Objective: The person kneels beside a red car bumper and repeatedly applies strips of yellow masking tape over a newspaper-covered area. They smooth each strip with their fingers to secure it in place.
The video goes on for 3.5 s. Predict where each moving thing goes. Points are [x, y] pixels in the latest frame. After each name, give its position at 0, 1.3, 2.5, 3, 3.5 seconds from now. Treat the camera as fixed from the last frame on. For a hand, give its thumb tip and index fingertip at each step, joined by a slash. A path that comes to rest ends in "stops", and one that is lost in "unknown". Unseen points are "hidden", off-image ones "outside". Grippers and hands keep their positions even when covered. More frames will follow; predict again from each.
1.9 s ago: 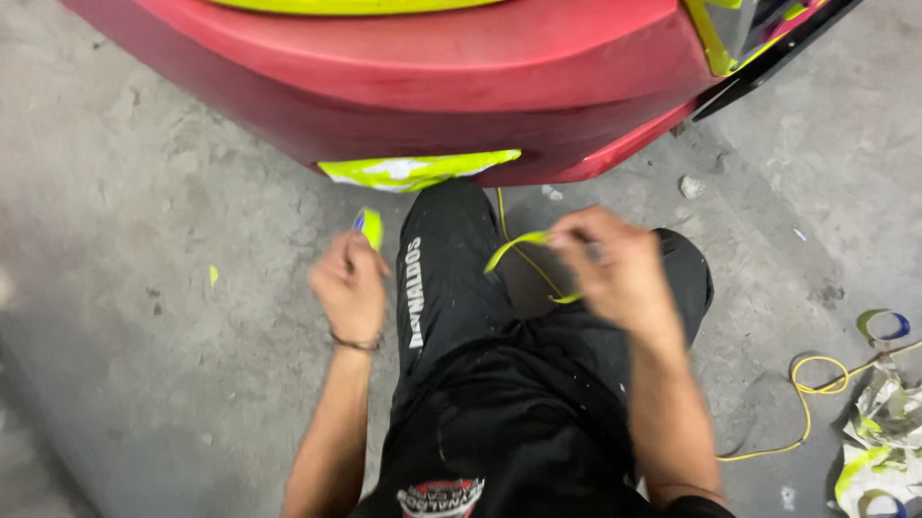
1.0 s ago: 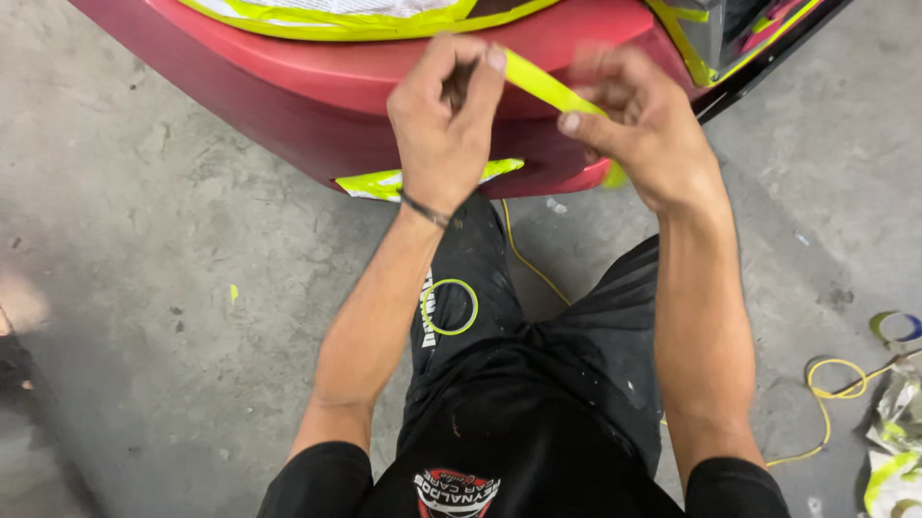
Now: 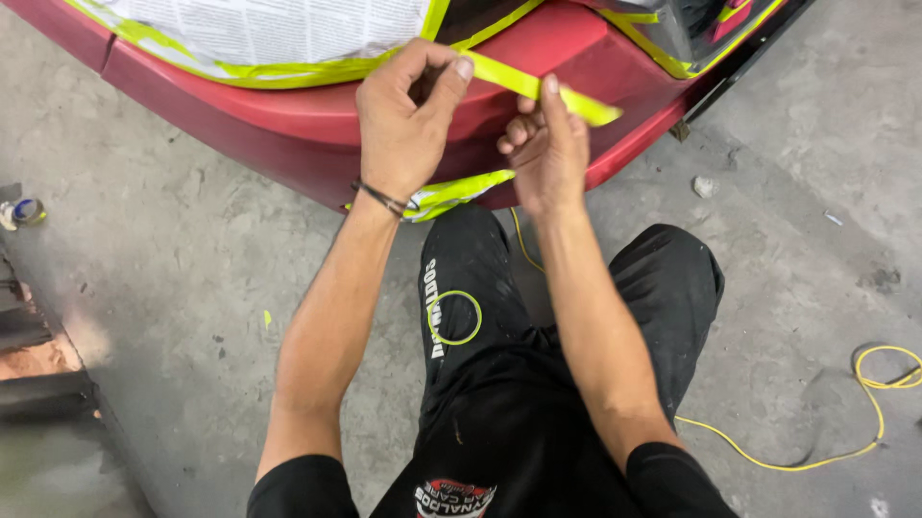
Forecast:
long strip of yellow masking tape: [533, 86] [523, 2] hidden hidden hidden
left hand: [461, 64]/[456, 72] outside unknown
right hand: [553, 84]/[537, 91] [559, 3]/[554, 13] unknown

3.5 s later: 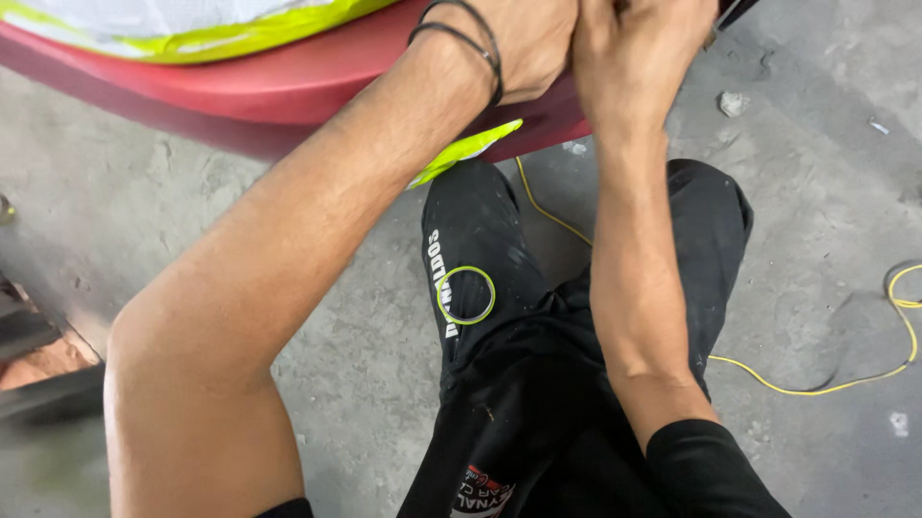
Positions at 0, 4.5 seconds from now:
left hand: [562, 33]/[544, 34] outside

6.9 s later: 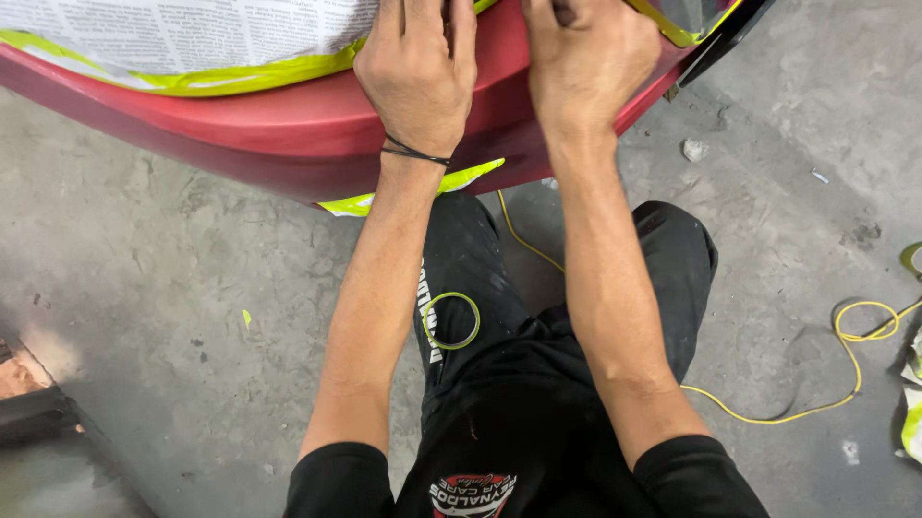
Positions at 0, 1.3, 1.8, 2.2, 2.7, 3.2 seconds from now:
roll of yellow masking tape: [452, 319] [436, 318] [552, 249] [548, 242] [496, 234] [468, 282]
left hand: outside [454, 355]/[449, 335] [561, 266]/[561, 251] [561, 269]/[560, 248] [514, 272]/[513, 248] [493, 307]/[490, 280]
right hand: outside/[554, 18] [373, 64]/outside [560, 252]/[563, 225] [564, 258]/[570, 232] [520, 259]/[524, 233] [500, 291]/[500, 273]

